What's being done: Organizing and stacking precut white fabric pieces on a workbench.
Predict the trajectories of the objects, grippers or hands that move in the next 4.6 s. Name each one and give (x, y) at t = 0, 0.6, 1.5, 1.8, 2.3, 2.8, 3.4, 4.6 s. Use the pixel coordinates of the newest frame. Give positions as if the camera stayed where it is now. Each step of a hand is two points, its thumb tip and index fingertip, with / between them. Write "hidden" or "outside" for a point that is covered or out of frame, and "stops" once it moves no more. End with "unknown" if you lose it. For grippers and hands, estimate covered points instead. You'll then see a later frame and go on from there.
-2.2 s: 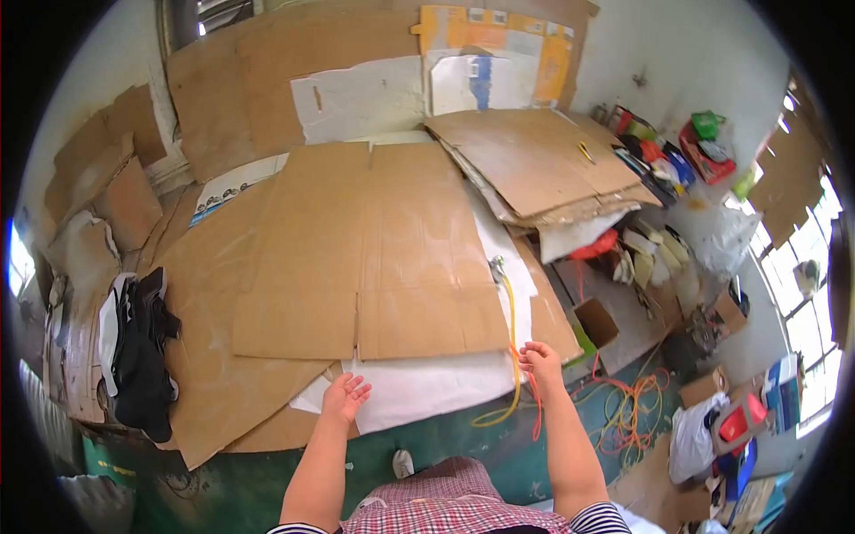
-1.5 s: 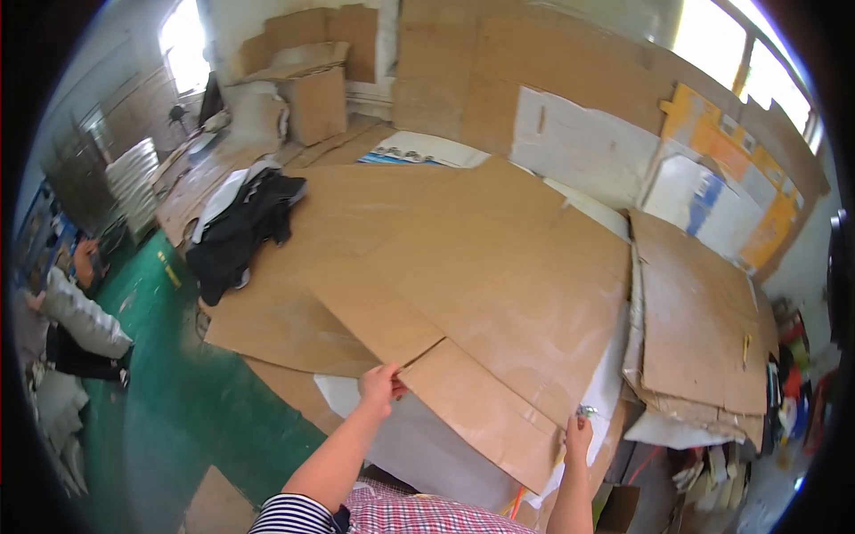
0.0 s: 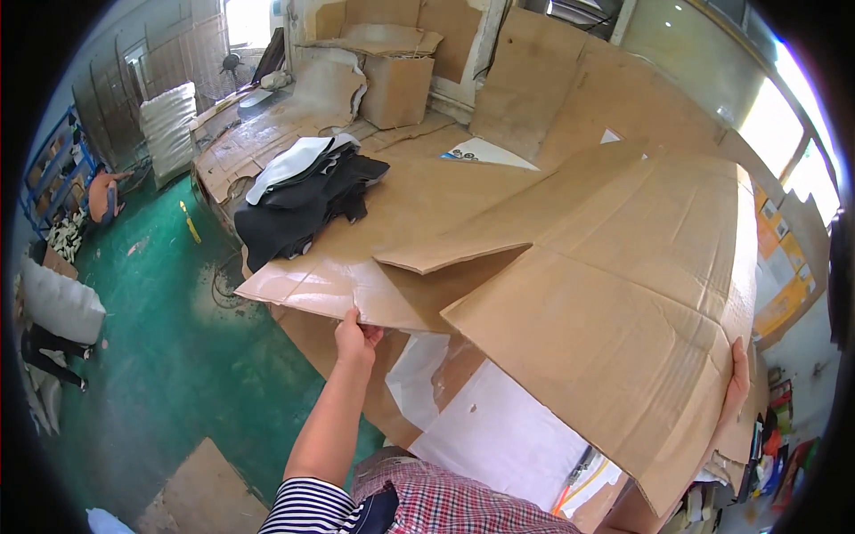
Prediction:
large flattened cardboard box with flaps: (608, 294) (693, 294) (749, 387) (743, 381) (714, 409) (607, 395) (551, 345) (579, 369)
plain brown cardboard sheet: (387, 234) (444, 262) (567, 373) (567, 373) (567, 373) (567, 373) (579, 474) (641, 452)
left hand: (354, 306)/(364, 308) (419, 334)/(431, 344) (564, 495)/(549, 505) (526, 371)/(544, 399) (647, 239)/(642, 226) (524, 284)/(537, 293) (444, 287)/(448, 282) (455, 292)/(468, 279)
right hand: (737, 339)/(718, 326) (791, 352)/(781, 333) (802, 425)/(809, 407) (814, 386)/(818, 362) (748, 508)/(757, 484) (549, 506)/(559, 498) (492, 456)/(500, 454) (510, 422)/(519, 433)

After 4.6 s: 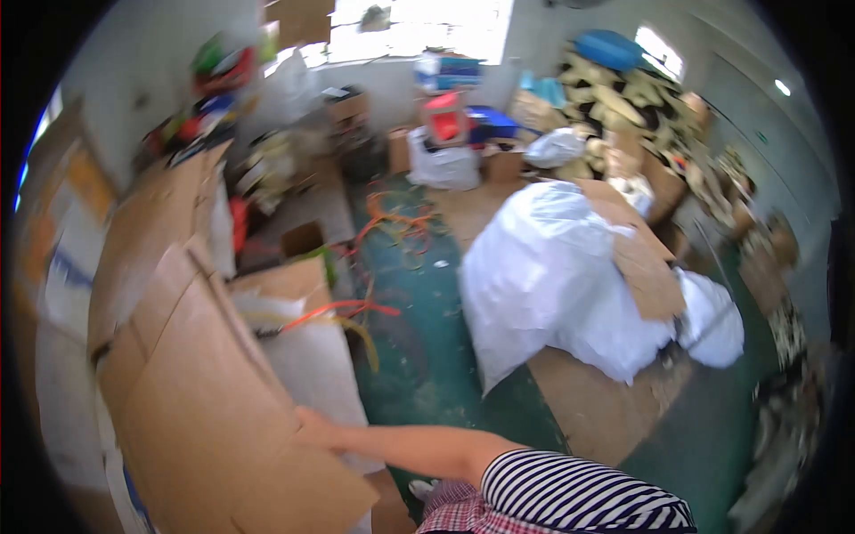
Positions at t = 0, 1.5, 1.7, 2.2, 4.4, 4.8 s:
large flattened cardboard box with flaps: (207, 407) (663, 222) (663, 212) (615, 201) (653, 231) hidden
plain brown cardboard sheet: (220, 294) (619, 143) (639, 167) (666, 204) (676, 220) hidden
die-cut cardboard sheet with glue marks: (639, 260) (639, 260) (639, 260) (639, 260) hidden (701, 206)
left hand: outside (592, 222)/(588, 217) (590, 199)/(589, 194) (614, 223)/(606, 216) (647, 270)/(640, 275) (637, 269)/(642, 271)
right hand: (286, 438)/(287, 419) (720, 278)/(718, 273) (707, 257)/(705, 254) (669, 280)/(667, 282) unknown

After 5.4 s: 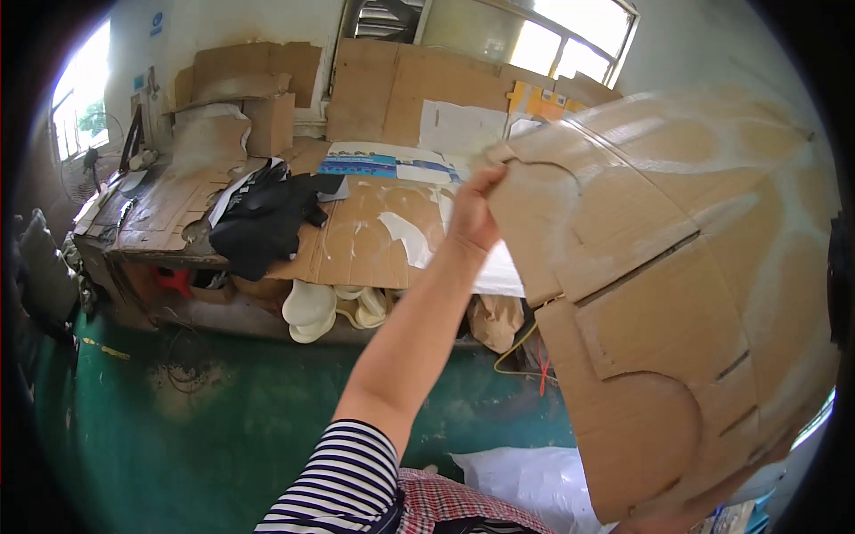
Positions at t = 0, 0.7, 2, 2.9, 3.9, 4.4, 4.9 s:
die-cut cardboard sheet with glue marks: (668, 294) (445, 306) (474, 271) (449, 254) (456, 217) (443, 243) (449, 248)
left hand: (499, 167)/(518, 159) (401, 383)/(399, 380) (435, 242)/(429, 224) (354, 264)/(352, 262) (355, 213)/(345, 212) (345, 282)/(337, 278) (358, 290)/(360, 285)
right hand: (760, 385)/(762, 369) (501, 386)/(492, 386) (522, 369)/(523, 362) (554, 280)/(549, 277) (564, 213)/(557, 208) (549, 255)/(547, 251) (531, 249)/(522, 249)

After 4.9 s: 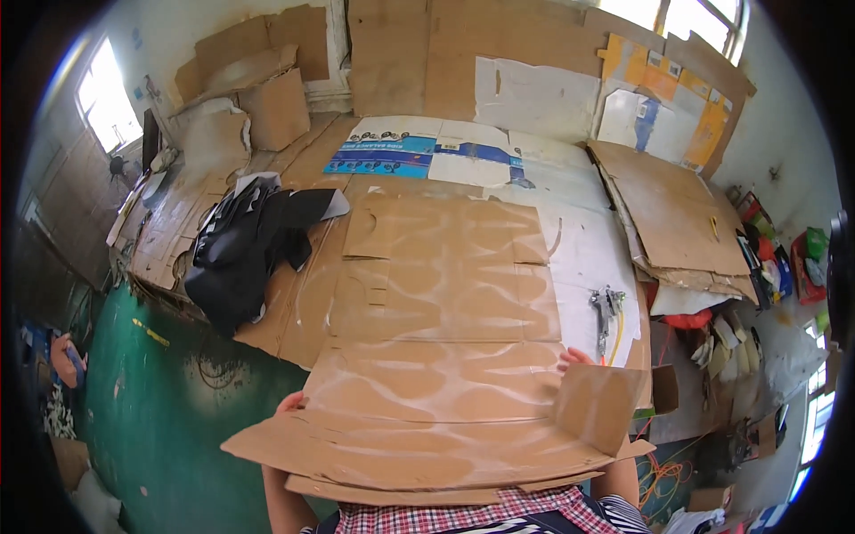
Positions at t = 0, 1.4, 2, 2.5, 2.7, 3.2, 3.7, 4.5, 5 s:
die-cut cardboard sheet with glue marks: (441, 347) (447, 230) (433, 245) (435, 256) (436, 255) (432, 238) (445, 272) (436, 265) (448, 200)
left hand: (289, 413)/(304, 395) (320, 265)/(317, 270) (322, 263)/(316, 261) (341, 266)/(334, 269) (334, 272)/(329, 274) (308, 287)/(310, 290) (347, 262)/(322, 251) (323, 305)/(309, 310) (311, 273)/(313, 275)
right hand: (582, 361)/(571, 351) (572, 256)/(572, 252) (544, 232)/(535, 232) (542, 248)/(540, 255) (561, 259)/(558, 266) (563, 251)/(562, 253) (551, 241)/(563, 227) (552, 300)/(561, 300) (587, 226)/(582, 228)

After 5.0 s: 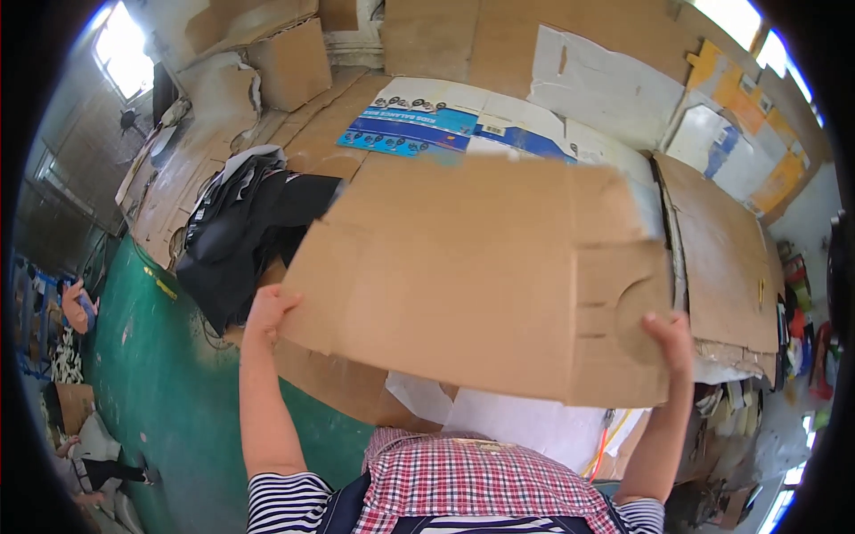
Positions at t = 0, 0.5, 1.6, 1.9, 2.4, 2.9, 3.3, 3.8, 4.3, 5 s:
die-cut cardboard sheet with glue marks: (474, 280) (516, 111) (498, 268) (467, 295) (373, 260) (375, 244) (513, 262) (501, 256) stops
left hand: (300, 294)/(303, 294) (341, 219)/(368, 213) (344, 283)/(365, 267) (377, 316)/(367, 304) (242, 422)/(233, 391) unknown
right hand: (647, 318)/(641, 312) (687, 322)/(686, 288) (584, 371)/(582, 377) (495, 415)/(501, 427) (573, 365)/(573, 359) (593, 379)/(581, 358) (577, 381)/(563, 373) (461, 449)/(459, 454) (305, 469)/(308, 470) (216, 343)/(217, 344)

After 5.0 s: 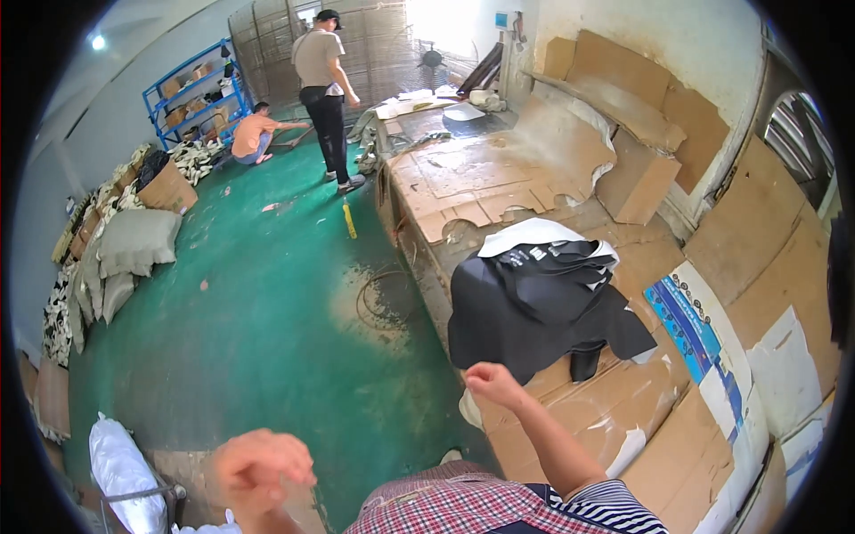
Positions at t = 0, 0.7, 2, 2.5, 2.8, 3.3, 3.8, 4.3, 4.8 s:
stack of precut white and black fabric pieces: (534, 244) (534, 238) (545, 219) (626, 206) (639, 372) outside outside (697, 518) (647, 495)
left hand: (285, 495)/(287, 464) (456, 284)/(458, 284) (469, 249)/(469, 242) (480, 275)/(479, 266) (558, 377)/(556, 364) (570, 524)/(620, 475) outside (680, 491)/(677, 479) (623, 473)/(616, 470)
right hand: (468, 381)/(465, 379) (590, 275)/(583, 252) (595, 226)/(595, 218) (682, 215)/(679, 203) (691, 352)/(692, 335) outside unknown

